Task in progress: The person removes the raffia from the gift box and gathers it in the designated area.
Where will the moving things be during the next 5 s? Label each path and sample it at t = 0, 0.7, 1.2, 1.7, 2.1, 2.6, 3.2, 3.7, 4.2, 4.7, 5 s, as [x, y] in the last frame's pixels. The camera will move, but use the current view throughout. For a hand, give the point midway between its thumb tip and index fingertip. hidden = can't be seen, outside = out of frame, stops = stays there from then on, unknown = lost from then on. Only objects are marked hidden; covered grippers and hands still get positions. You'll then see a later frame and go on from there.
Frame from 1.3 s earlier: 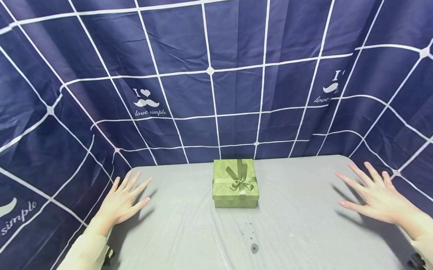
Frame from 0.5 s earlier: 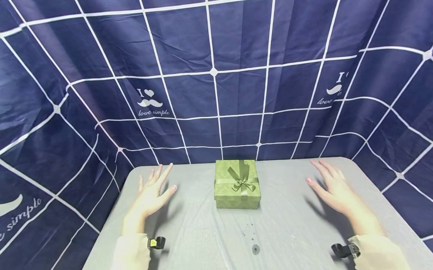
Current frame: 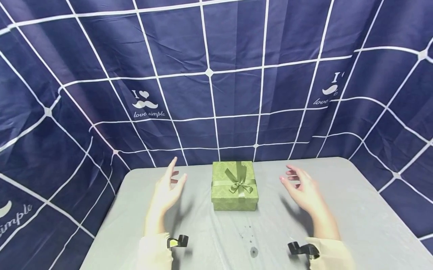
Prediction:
green gift box lid with ribbon bow: [234, 181] [234, 181] [234, 181] [234, 181] [234, 180] [234, 180] [234, 179] [235, 174] [234, 170] [234, 166] [236, 163]
left hand: [186, 166] [215, 170] [217, 176] [218, 179] [219, 179] [219, 179] [219, 177] [218, 174] [218, 172] stops
right hand: [292, 172] [265, 178] [260, 183] [260, 181] [259, 181] [259, 180] [260, 179] [262, 174] [264, 169] stops

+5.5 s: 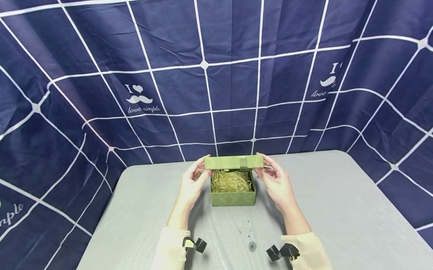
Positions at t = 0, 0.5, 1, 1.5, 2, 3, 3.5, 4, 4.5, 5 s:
green gift box lid with ribbon bow: [234, 162] [234, 166] [233, 166] [232, 167] [229, 168] [195, 157] [173, 162] [168, 173] [174, 183] [174, 185]
left hand: [215, 165] [213, 163] [214, 165] [213, 164] [211, 164] [178, 154] [157, 160] [156, 170] [161, 183] [162, 186]
right hand: [265, 162] [267, 160] [265, 162] [265, 164] [260, 165] [225, 153] [201, 159] [195, 172] [199, 182] [199, 183]

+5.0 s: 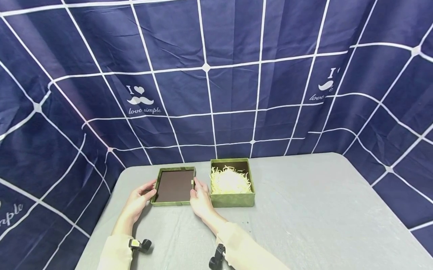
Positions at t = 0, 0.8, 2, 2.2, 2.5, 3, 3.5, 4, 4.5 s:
bunch of pale yellow raffia: [230, 181] [230, 181] [230, 181] [230, 181] [230, 181] [226, 179] [223, 179] stops
left hand: [161, 187] [157, 176] [217, 173] [220, 176] [220, 178] [221, 178] [221, 179] [221, 179] [222, 183]
right hand: [199, 184] [191, 184] [240, 171] [237, 172] [234, 173] [235, 173] [228, 180] [225, 182] [223, 188]

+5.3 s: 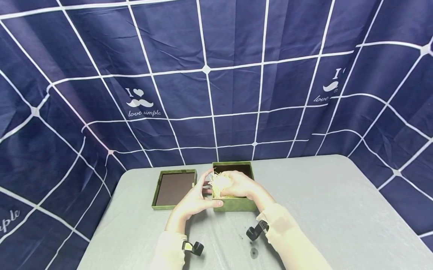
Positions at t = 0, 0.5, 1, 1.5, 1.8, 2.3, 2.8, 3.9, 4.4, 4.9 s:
bunch of pale yellow raffia: [221, 184] [222, 181] [236, 170] [263, 160] [277, 160] [289, 160] [301, 160] [282, 180] [280, 181] [278, 180]
right hand: [227, 190] [230, 182] [244, 166] [274, 158] [288, 157] [299, 158] [311, 156] [293, 175] [294, 177] [295, 171]

